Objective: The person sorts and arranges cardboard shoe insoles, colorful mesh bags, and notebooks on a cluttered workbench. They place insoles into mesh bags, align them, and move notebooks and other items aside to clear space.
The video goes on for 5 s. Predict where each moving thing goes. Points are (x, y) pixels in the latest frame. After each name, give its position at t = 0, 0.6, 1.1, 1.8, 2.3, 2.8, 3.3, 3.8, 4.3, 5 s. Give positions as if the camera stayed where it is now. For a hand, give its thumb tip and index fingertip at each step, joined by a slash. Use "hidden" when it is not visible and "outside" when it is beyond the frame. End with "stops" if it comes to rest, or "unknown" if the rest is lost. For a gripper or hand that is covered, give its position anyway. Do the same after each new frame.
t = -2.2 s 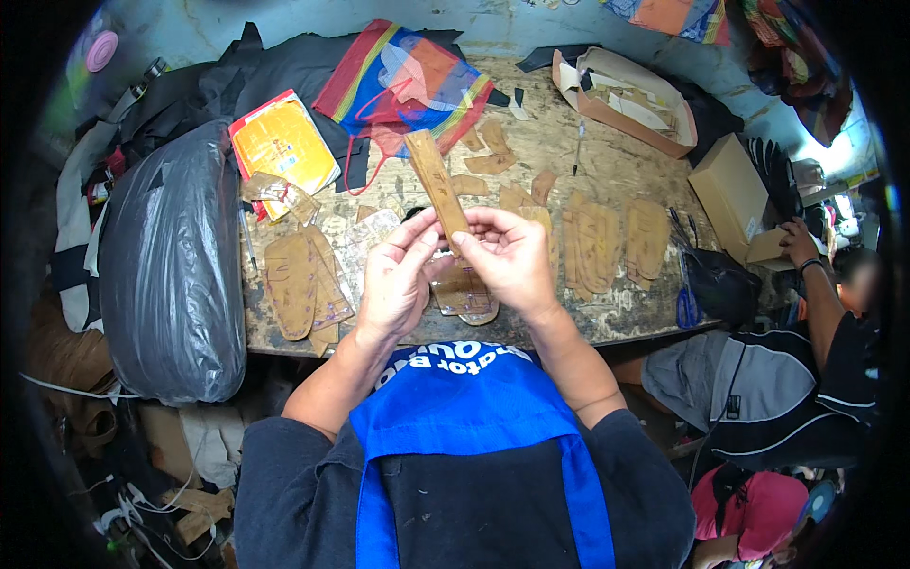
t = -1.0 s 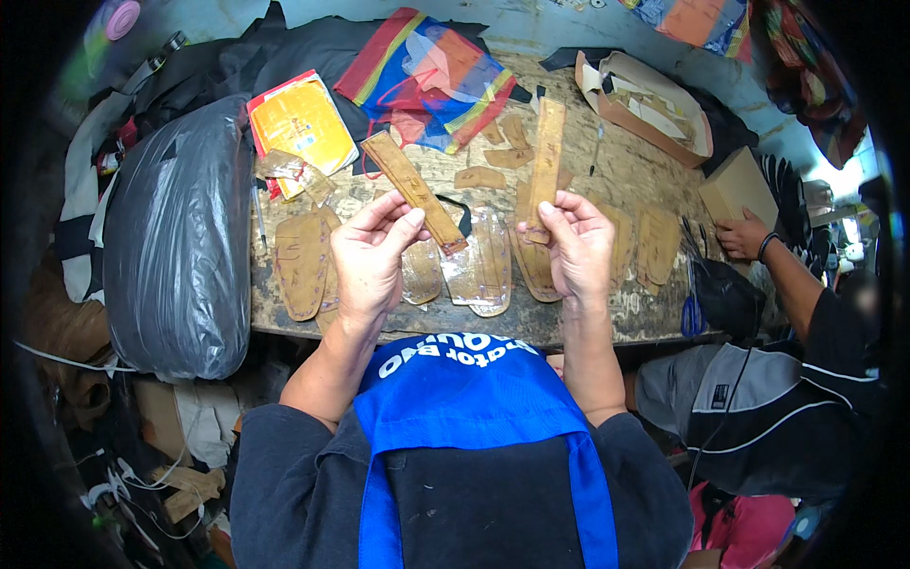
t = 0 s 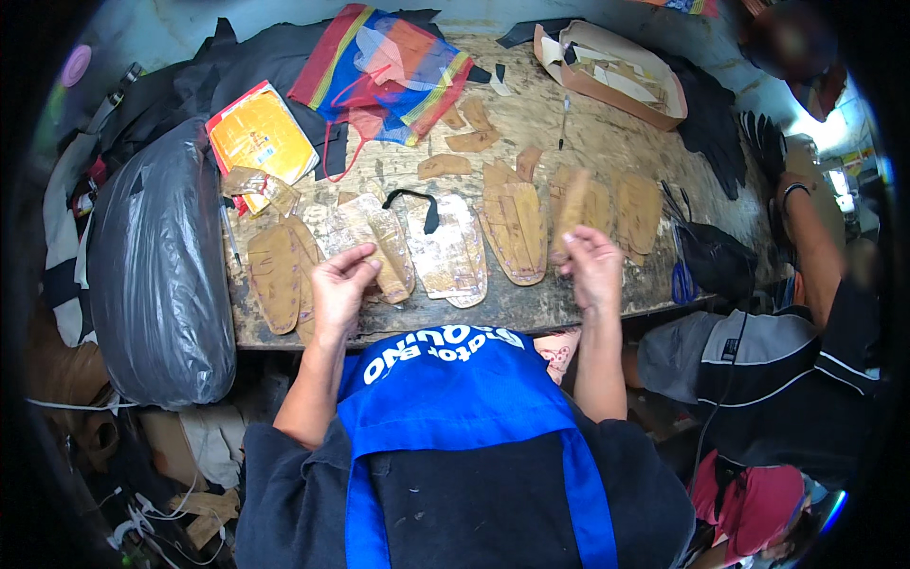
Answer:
long cardboard strip: (375, 253) (352, 243) (336, 245) (324, 248) (293, 235) (290, 226) (229, 145) (244, 149) stops
long cardboard strip: (570, 213) (558, 217) (542, 225) (516, 218) (535, 222) (524, 219) (524, 219) hidden hidden hidden
curved cardboard pattern piece: (445, 165) (445, 165) (445, 165) (445, 165) (445, 165) (445, 165) (445, 165) (444, 166) (424, 168) (468, 143)
left hand: (378, 263)/(373, 247) (356, 260)/(352, 235) (344, 262)/(337, 238) (334, 268)/(327, 244) (308, 257)/(265, 208) (304, 250)/(261, 203) (233, 158)/(214, 134) (269, 170)/(251, 151) (374, 245)/(348, 214) (296, 228)/(269, 206)
right hand: (566, 237)/(569, 230) (547, 229)/(547, 232) (515, 250)/(527, 257) (520, 231)/(506, 239) (536, 235)/(536, 223) (529, 232)/(541, 213) (502, 229)/(510, 215) (468, 181)/(470, 168) (435, 179)/(443, 169) (476, 160)/(484, 149)

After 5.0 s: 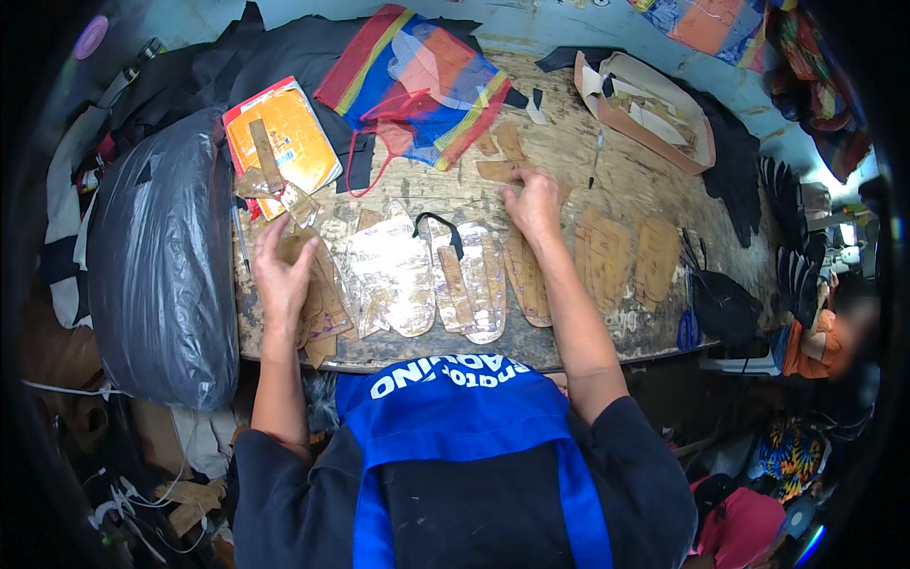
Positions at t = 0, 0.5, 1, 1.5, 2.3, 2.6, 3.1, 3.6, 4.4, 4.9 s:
colorful striped mesh bag: (412, 85) (412, 85) (409, 72) (402, 51) (408, 62) stops
curved cardboard pattern piece: (499, 171) (505, 171) (512, 170) (512, 170) (518, 169) (509, 160) (482, 155) (478, 155) (422, 166) (412, 199)
curved cardboard pattern piece: (504, 163) (504, 163) (504, 163) (504, 163) (491, 162) (485, 161) (475, 160) (466, 159) (421, 173) (416, 204)
small brown cardboard piece: (562, 195) (562, 195) (562, 195) (559, 196) (554, 197) (534, 176) (532, 175) (525, 143) (494, 165) (489, 157)
small tapered cardboard piece: (508, 139) (508, 139) (508, 139) (508, 139) hidden hidden (468, 149) (472, 155) (419, 162) (410, 195)
small white pattern piece: (536, 112) (536, 112) (536, 112) (537, 107) (537, 125) (537, 125) (537, 125) (537, 125) (513, 122) (494, 148)
left hand: (312, 242)/(285, 216) (250, 172)/(247, 157) (386, 192)/(378, 155) (421, 90)/(386, 56) (512, 188)/(505, 137) (513, 181)/(507, 143) (485, 170)/(456, 133) (477, 176)/(445, 152) (439, 167)/(436, 156) (414, 172)/(419, 164)
right hand: (504, 190)/(514, 178) (503, 200)/(508, 184) (434, 115)/(433, 111) (534, 130)/(542, 121) (543, 200)/(563, 183) (552, 173)/(561, 170) (585, 200)/(590, 203) (514, 159)/(522, 158) (496, 146)/(502, 136) (492, 167)/(503, 156)

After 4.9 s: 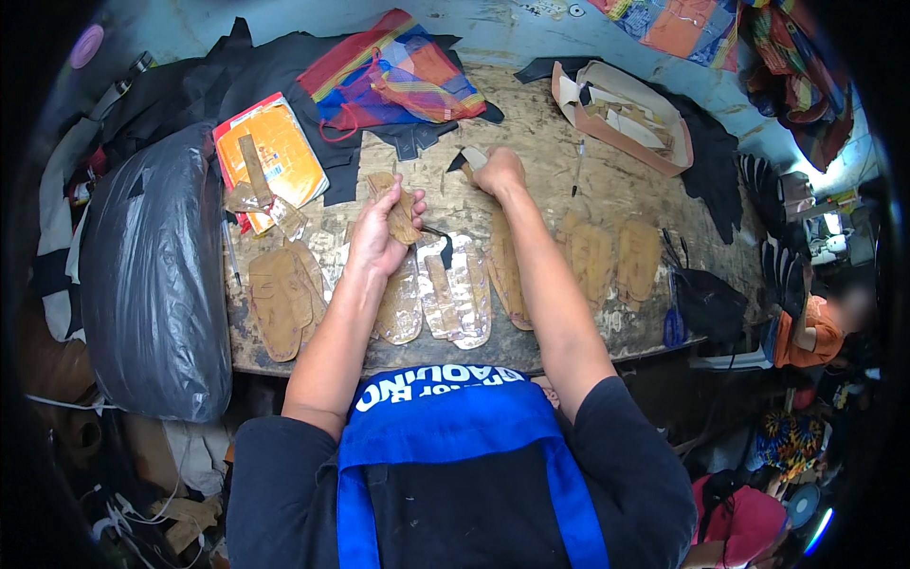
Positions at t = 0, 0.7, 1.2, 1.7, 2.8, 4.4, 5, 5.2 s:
curved cardboard pattern piece: (397, 211) (389, 286) (384, 300) (383, 270) (378, 282) (417, 279) (420, 269) (420, 267)
curved cardboard pattern piece: (401, 216) (396, 301) (388, 311) hidden (387, 305) (423, 303) stops
small brown cardboard piece: (471, 168) (421, 269) (415, 292) (405, 280) (411, 252) (450, 268) (606, 245) (612, 254)
small tapered cardboard piece: (395, 206) (387, 276) (383, 290) (383, 268) (384, 277) (426, 278) (440, 265) (439, 263)
small white pattern piece: (473, 158) (401, 326) (393, 355) (388, 339) hidden hidden hidden hidden
left hand: (398, 184)/(403, 176) (403, 276)/(408, 258) (405, 298)/(411, 287) (402, 279)/(406, 273) (406, 289)/(404, 254) (445, 298)/(443, 266) (441, 294)/(443, 256) (439, 293)/(442, 253)
right hand: (473, 178)/(484, 167) (426, 256)/(433, 237) (406, 266)/(415, 267) (408, 255)/(414, 247) (422, 253)/(412, 229) (460, 284)/(467, 252) (613, 246)/(614, 239) (623, 254)/(623, 247)

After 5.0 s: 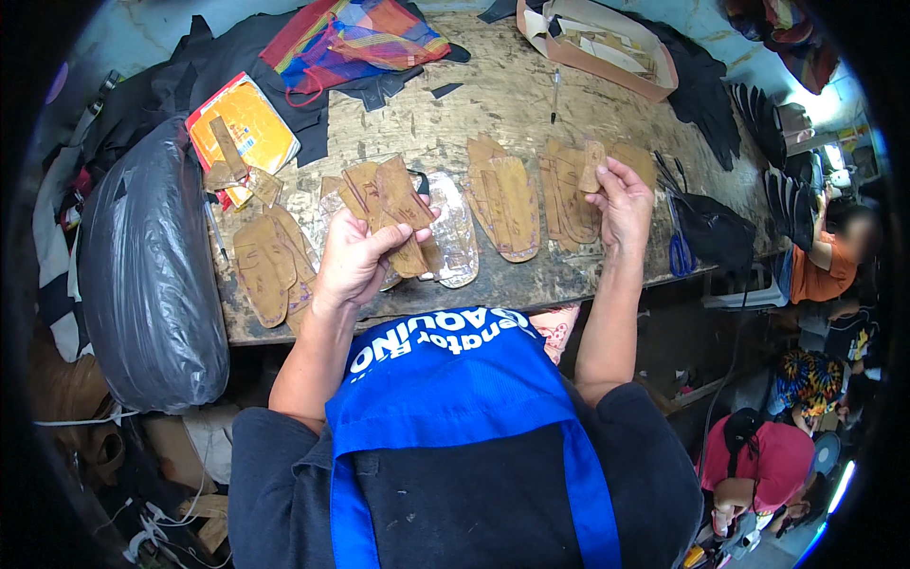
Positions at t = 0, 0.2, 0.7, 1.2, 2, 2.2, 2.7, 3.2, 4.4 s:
curved cardboard pattern piece: (381, 199) (381, 198) (377, 195) (360, 195) (369, 205) (369, 205) (350, 212) (345, 228) (291, 224)
curved cardboard pattern piece: (400, 239) (400, 237) (400, 233) (387, 232) (395, 246) (404, 233) (388, 207) (438, 192) hidden
small brown cardboard piece: (591, 166) (601, 177) (626, 182) (572, 190) hidden hidden hidden hidden hidden
small tapered cardboard piece: (402, 193) (403, 193) (402, 191) (384, 190) (438, 174) (460, 189) hidden hidden hidden
left hand: (410, 226)/(411, 189) (409, 226)/(410, 187) (408, 222)/(409, 186) (392, 221)/(392, 187) (396, 248)/(389, 182) (396, 244)/(383, 176) (335, 211)/(353, 171) (274, 225)/(333, 179) (252, 229)/(280, 200)
right hand: (599, 167)/(600, 160) (613, 176)/(612, 170) (639, 190)/(642, 183) (588, 195)/(591, 184) (446, 191)/(448, 185) (463, 201)/(464, 199) (418, 227)/(416, 209) (461, 179)/(446, 169) (338, 188)/(344, 170)

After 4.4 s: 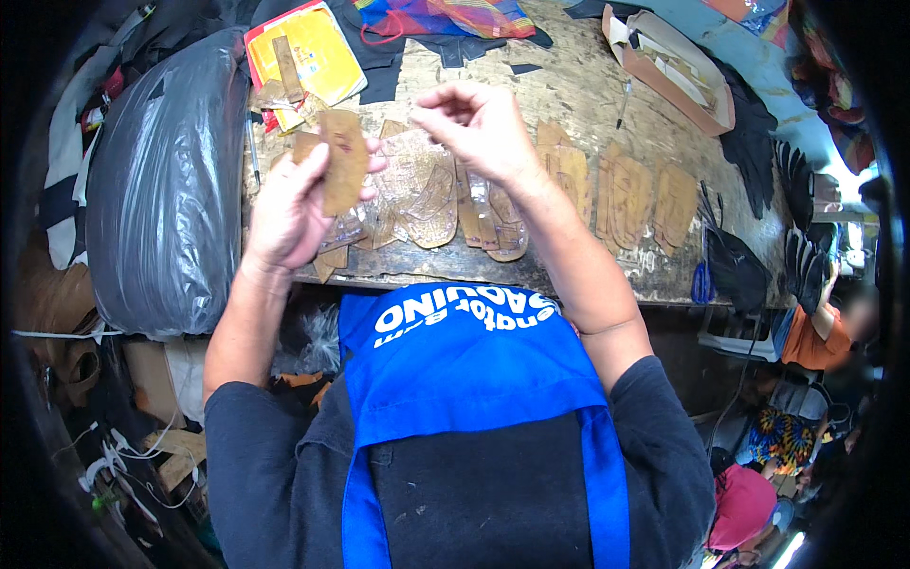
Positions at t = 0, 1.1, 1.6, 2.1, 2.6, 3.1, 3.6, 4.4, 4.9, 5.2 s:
long cardboard strip: (287, 68) (287, 68) (287, 68) (287, 68) (287, 68) (287, 68) (287, 68) (280, 32) (332, 44) (377, 8)
yellow notebook: (307, 61) (307, 61) (307, 61) (307, 61) (307, 61) (307, 61) (308, 47) (306, 33) (386, 40) (442, 33)
slotted cardboard pattern with red band: (296, 104) (296, 104) (296, 104) (296, 104) (296, 104) (296, 104) (307, 90) (298, 80) (340, 97) (364, 88)
curved cardboard pattern piece: (341, 159) (416, 210) (484, 180) (465, 79) (429, 48) (429, 48) (429, 48) (431, 69) (459, 38) (467, 35)
left hand: (316, 147)/(349, 127) (370, 187)/(407, 173) (365, 142)/(450, 146) (383, 205)/(407, 202) (423, 202)/(430, 181) (281, 164)/(276, 158) (312, 71)/(248, 71) (305, 61)/(238, 57) (358, 68)/(306, 30) (381, 60)/(322, 24)
right hand: (414, 130)/(422, 115) (427, 194)/(426, 186) (531, 155)/(515, 158) (509, 83)/(502, 88) (573, 191)/(571, 181) (631, 183)/(641, 181) (503, 154)/(512, 141) (443, 84)/(451, 70) (458, 27)/(434, 31) (462, 26)/(461, 14)

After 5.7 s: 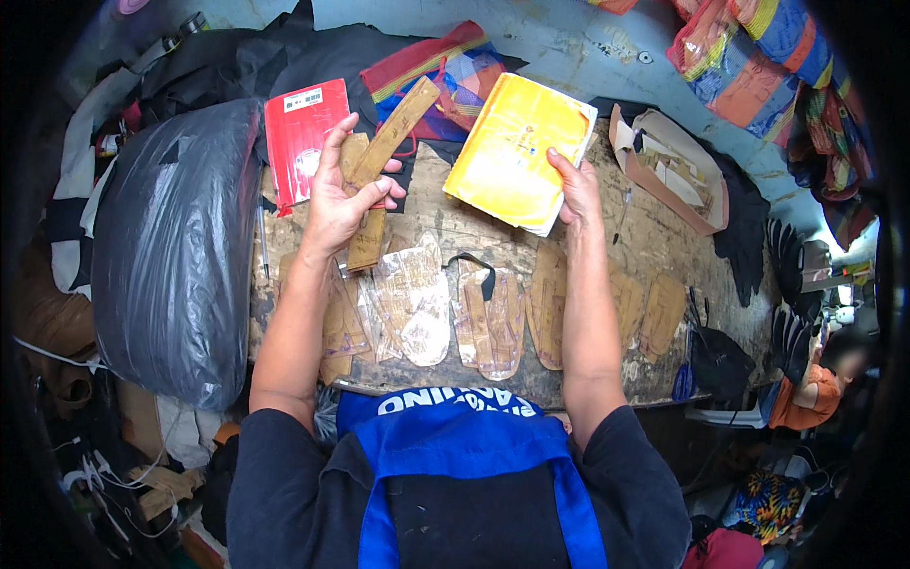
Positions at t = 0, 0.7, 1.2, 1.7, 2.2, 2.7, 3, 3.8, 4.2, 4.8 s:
long cardboard strip: (394, 131) (444, 155) (418, 207) (452, 231) (522, 235) (559, 235) (548, 174) hidden hidden hidden
colorful striped mesh bag: (437, 81) (437, 81) (437, 81) (437, 81) (437, 81) (437, 81) (464, 77) (450, 83) (482, 106) (491, 147)
yellow notebook: (520, 152) (533, 171) stops
slotted cardboard pattern with red band: (365, 211) (385, 235) (368, 284) (387, 296) (392, 264) (363, 190) (345, 143) (345, 143) (345, 143) (380, 191)
curved cardboard pattern piece: (497, 160) (526, 164) (501, 189) (475, 230) hidden hidden hidden hidden hidden hidden
left hand: (389, 181)/(354, 118) (408, 210)/(371, 133) (389, 252)/(342, 165) (419, 269)/(381, 177) (311, 192)/(358, 145) (353, 132)/(318, 93) (410, 101)/(401, 78) (459, 24)/(458, 16) (376, 140)/(355, 91) (380, 171)/(384, 164)
right hand: (549, 152)/(545, 142) (573, 148)/(497, 139) (554, 158)/(463, 156) (484, 190)/(436, 190) (532, 190)/(515, 174) (561, 201)/(548, 206) (532, 187)/(527, 192) (442, 58)/(440, 51) (518, 93)/(521, 95) (441, 203)/(438, 176)

